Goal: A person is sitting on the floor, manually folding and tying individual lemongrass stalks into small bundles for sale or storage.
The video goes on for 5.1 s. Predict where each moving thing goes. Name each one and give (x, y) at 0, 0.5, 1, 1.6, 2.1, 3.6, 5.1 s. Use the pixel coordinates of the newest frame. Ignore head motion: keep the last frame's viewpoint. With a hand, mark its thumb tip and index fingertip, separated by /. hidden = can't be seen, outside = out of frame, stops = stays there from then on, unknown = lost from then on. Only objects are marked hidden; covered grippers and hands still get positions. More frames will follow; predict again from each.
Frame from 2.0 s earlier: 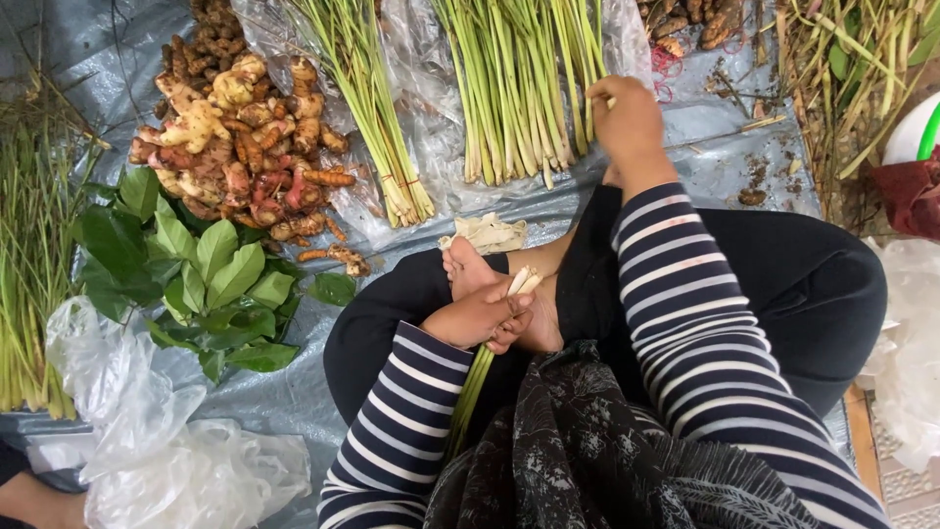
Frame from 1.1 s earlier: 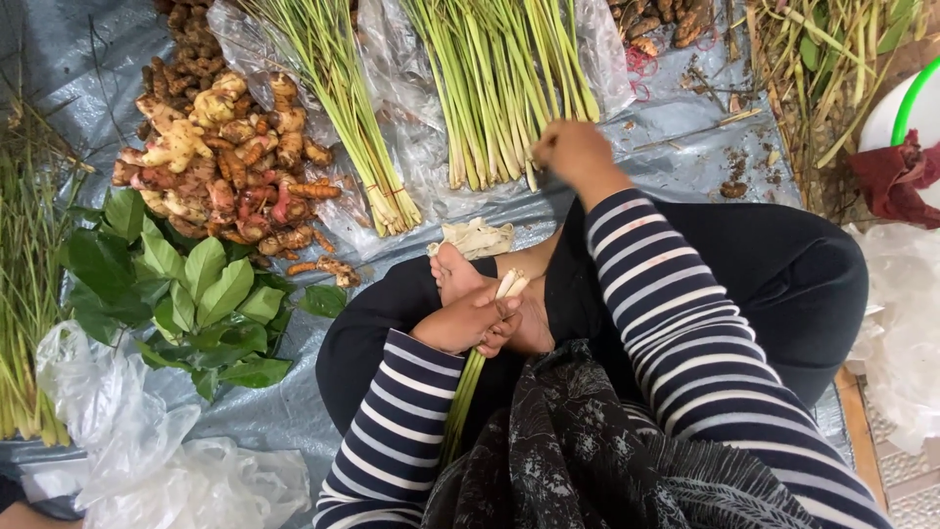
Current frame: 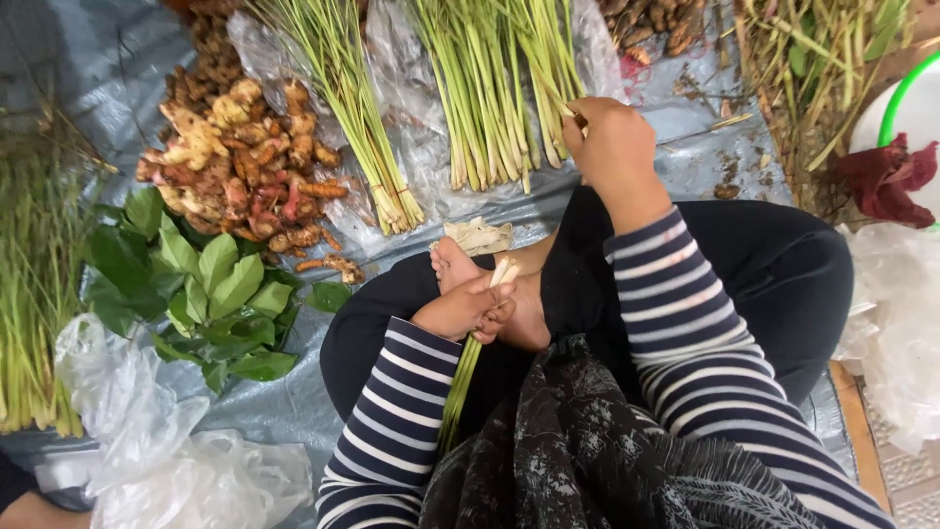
bunch of lemongrass stalks: (472, 348) (449, 366) (507, 439) (316, 439) (488, 335) (392, 371) (393, 361)
single lemongrass stalk: (538, 66) (649, 383) (515, 430) hidden hidden hidden hidden
left hand: (510, 286)/(505, 297) (448, 278)/(470, 289) (505, 320)/(541, 236) (520, 310)/(493, 299) (508, 343)/(486, 347) (416, 359)/(400, 354) (424, 332)/(411, 335)
right hand: (574, 124)/(574, 108) (784, 281)/(756, 263) (532, 343)/(536, 328) (494, 321)/(498, 289) (513, 298)/(499, 302) (622, 91)/(616, 91) (499, 164)/(509, 130)

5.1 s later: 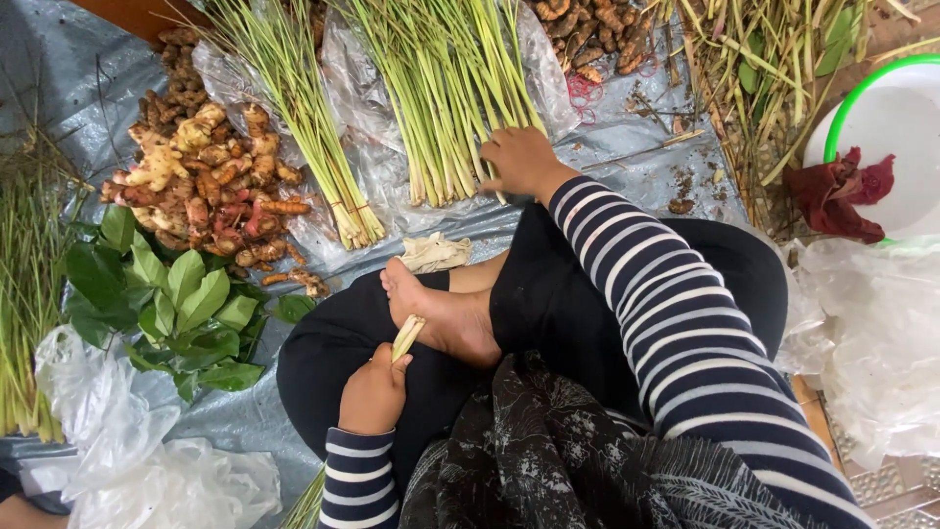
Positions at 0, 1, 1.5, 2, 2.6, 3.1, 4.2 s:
right hand: (480, 190)/(489, 157) (476, 190)/(480, 164) (480, 196)/(463, 161) (471, 197)/(462, 176) (474, 182)/(459, 172) (468, 196)/(455, 181) (451, 193)/(457, 185)

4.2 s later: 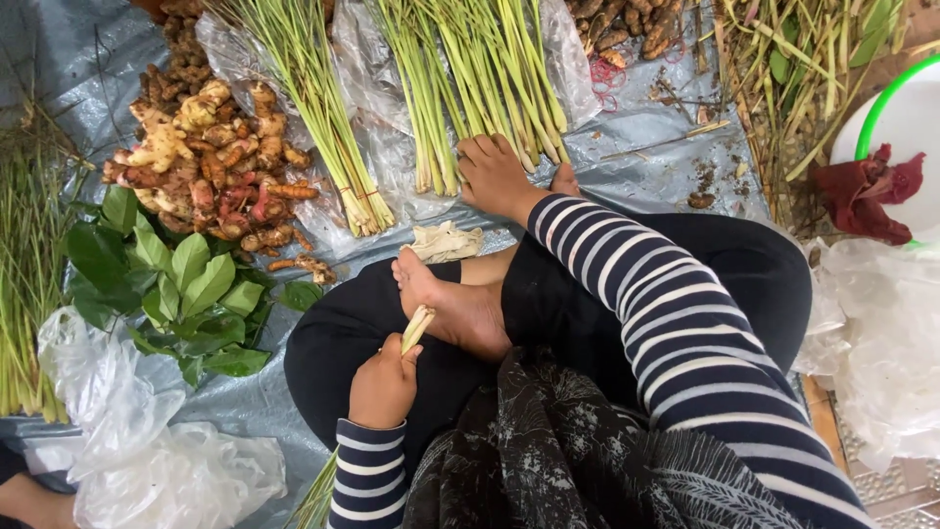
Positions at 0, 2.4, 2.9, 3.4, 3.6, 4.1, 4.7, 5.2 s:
bunch of lemongrass stalks: (383, 381) (396, 348) (423, 368) (275, 474) (350, 439) (403, 377) stops
left hand: (419, 350)/(402, 343) (405, 351)/(415, 356) (436, 301)/(439, 320) (273, 447)/(273, 449) (335, 373)/(340, 386) (399, 306)/(405, 323) (399, 302)/(413, 316) (400, 302)/(414, 317)

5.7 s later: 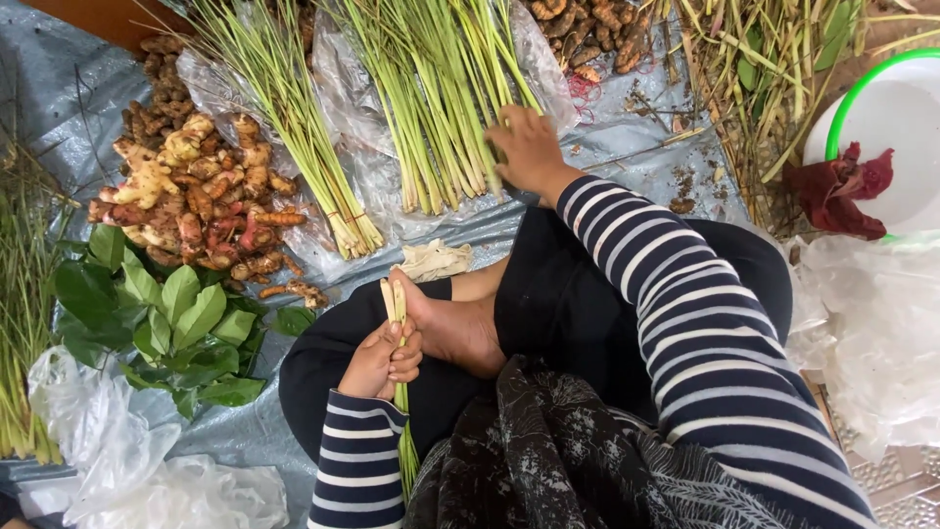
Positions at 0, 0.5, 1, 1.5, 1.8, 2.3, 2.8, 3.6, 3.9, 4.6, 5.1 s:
bunch of lemongrass stalks: (401, 391) (399, 390) (400, 390) (401, 388) (400, 388) (401, 389) (401, 407) (503, 442) (497, 448) (432, 424) (446, 470)
single lemongrass stalk: hidden hidden hidden hidden hidden (450, 91) (545, 148) (560, 450) (587, 469) (490, 147) hidden
left hand: (395, 317)/(407, 330) (394, 316)/(406, 330) (395, 316)/(407, 330) (396, 316)/(408, 329) (396, 315)/(406, 327) (399, 318)/(405, 332) (395, 326)/(402, 341) (547, 394)/(527, 357) (529, 408)/(499, 356) (452, 426)/(457, 417) (456, 372)/(487, 394)
right hand: (496, 166)/(489, 135) (493, 143)/(501, 140) (487, 165)/(479, 155) (484, 158)/(485, 152) (490, 161)/(488, 157) (481, 134)/(474, 151) (644, 184)/(642, 172) (575, 419)/(577, 377) (644, 428)/(629, 376) (511, 229)/(502, 227) (458, 363)/(454, 354)

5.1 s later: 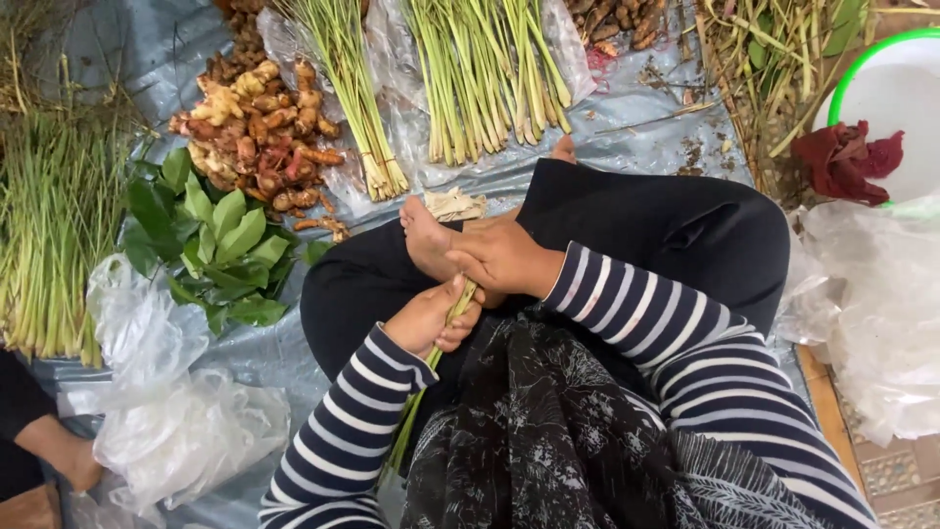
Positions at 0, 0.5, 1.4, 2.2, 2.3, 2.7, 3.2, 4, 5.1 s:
bunch of lemongrass stalks: (433, 357) (438, 315) (445, 339) (462, 278) (453, 288) (380, 281) (389, 277) (389, 283) (461, 421)
single lemongrass stalk: hidden hidden hidden (468, 270) (466, 267) (598, 1) (549, 35) (541, 64) (541, 64)
single lemongrass stalk: hidden hidden hidden hidden hidden hidden hidden outside (528, 410)
left hand: (453, 271)/(480, 299) (464, 280)/(465, 279) (469, 269)/(479, 291) (476, 212)/(487, 220) (468, 220)/(479, 231) (349, 206)/(365, 216) (368, 205)/(382, 213) (366, 210)/(380, 218) (546, 405)/(501, 345)
right hand: (454, 256)/(453, 253) (459, 218)/(455, 235) (462, 252)/(475, 261) (488, 195)/(491, 194) (500, 184)/(495, 178) (640, 20)/(638, 24) (570, 52)/(559, 38) (584, 38)/(594, 20) (553, 465)/(604, 414)

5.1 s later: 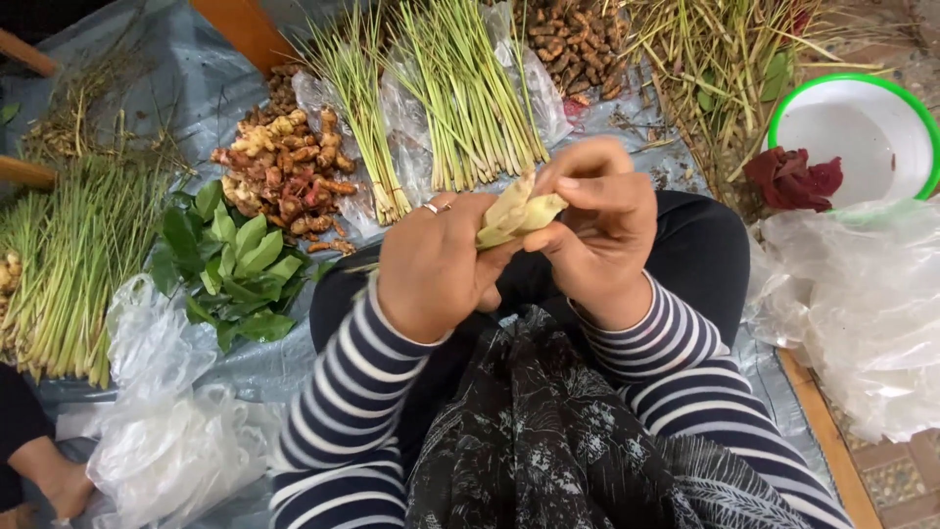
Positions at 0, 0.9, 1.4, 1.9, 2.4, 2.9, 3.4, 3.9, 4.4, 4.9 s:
bunch of lemongrass stalks: (463, 235) (442, 333) (445, 304) (448, 311) (446, 307) (458, 322) (431, 282) (416, 292) (411, 287) (424, 251)
red rubber band: hidden hidden hidden hidden hidden hidden hidden hidden (592, 70) (475, 216)
left hand: (529, 245)/(494, 199) (490, 268)/(489, 280) (493, 264)/(479, 261) (475, 255)/(488, 270) (466, 243)/(482, 266) (482, 265)/(503, 270) (456, 261)/(446, 264) (441, 272)/(431, 269) (440, 266)/(433, 267) (467, 251)/(451, 238)
right hand: (531, 234)/(566, 184) (503, 209)/(461, 237) (472, 235)/(463, 215) (475, 240)/(473, 236) (482, 218)/(467, 194) (474, 241)/(482, 256) (519, 149)/(511, 159) (587, 102)/(591, 104) (594, 76)/(595, 73) (470, 229)/(468, 209)

